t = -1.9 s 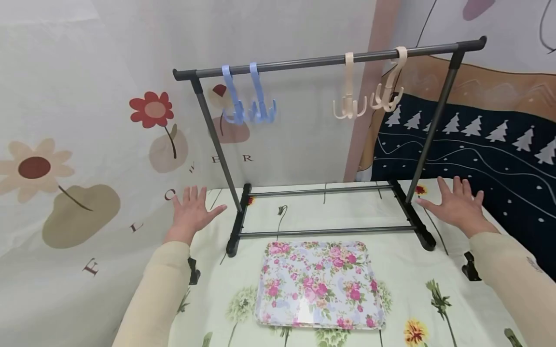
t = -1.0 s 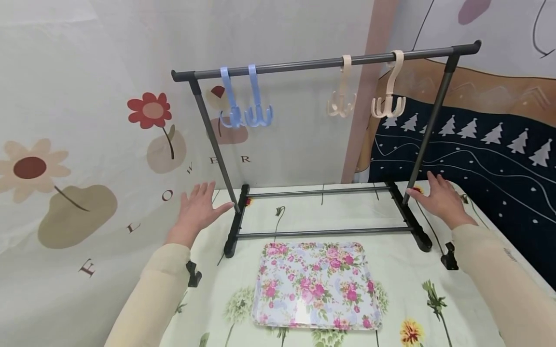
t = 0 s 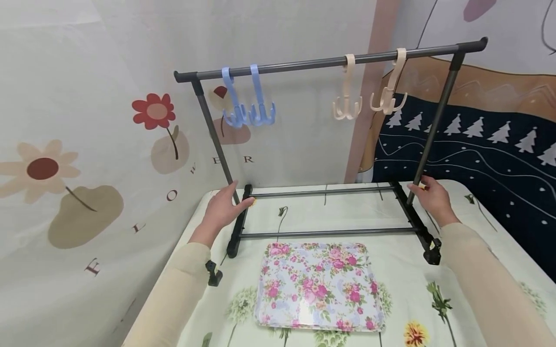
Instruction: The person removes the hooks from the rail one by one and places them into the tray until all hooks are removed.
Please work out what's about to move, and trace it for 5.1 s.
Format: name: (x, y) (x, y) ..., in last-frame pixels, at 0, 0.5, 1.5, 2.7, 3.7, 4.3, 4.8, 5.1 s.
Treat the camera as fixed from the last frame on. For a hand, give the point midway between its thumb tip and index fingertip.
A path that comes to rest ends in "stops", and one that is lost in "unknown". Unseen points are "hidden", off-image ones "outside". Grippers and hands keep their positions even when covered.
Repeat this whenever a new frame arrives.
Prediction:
blue plastic claw hook: (235, 100) (235, 100) (235, 100) (235, 100) (235, 100) (233, 98) (233, 94) (228, 80)
left hand: (236, 189) (240, 189) (241, 182) (210, 123) (219, 95) (223, 91) (227, 90) (224, 79)
right hand: (410, 179) (410, 180) (409, 185) (409, 188) stops

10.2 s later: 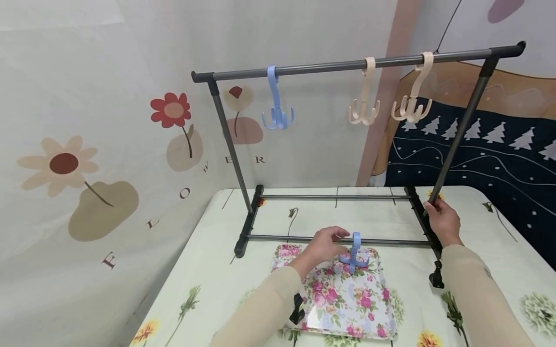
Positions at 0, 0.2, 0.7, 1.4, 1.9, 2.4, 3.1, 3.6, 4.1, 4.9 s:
blue plastic claw hook: (276, 99) (276, 99) (276, 99) (276, 99) (276, 99) (276, 99) (277, 98) (277, 97) (276, 96) (273, 85)
left hand: (342, 243) (337, 224) (311, 188) (263, 145) (249, 108) (254, 91) (269, 89) (269, 91) (268, 92) (267, 82)

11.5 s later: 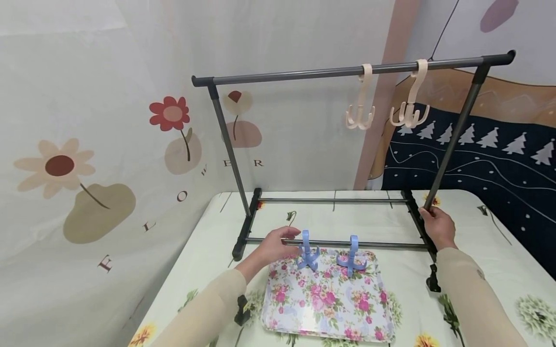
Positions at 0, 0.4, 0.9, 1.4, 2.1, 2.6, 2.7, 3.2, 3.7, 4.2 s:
left hand: (292, 241) (278, 212) (278, 182) (270, 159) (238, 159) (224, 159) stops
right hand: (417, 211) (417, 212) (417, 211) (417, 211) (425, 204) (437, 189) (438, 184) (442, 149) (438, 107) (416, 90)

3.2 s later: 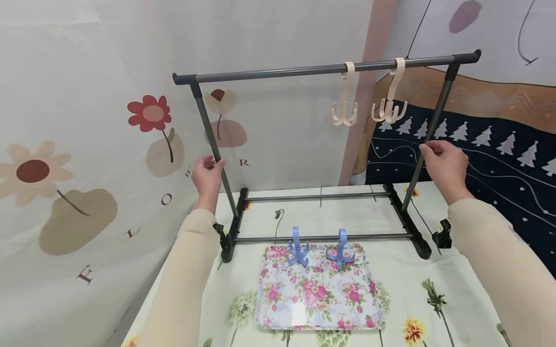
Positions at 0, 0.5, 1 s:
right hand: (420, 143) (416, 104) (395, 87)

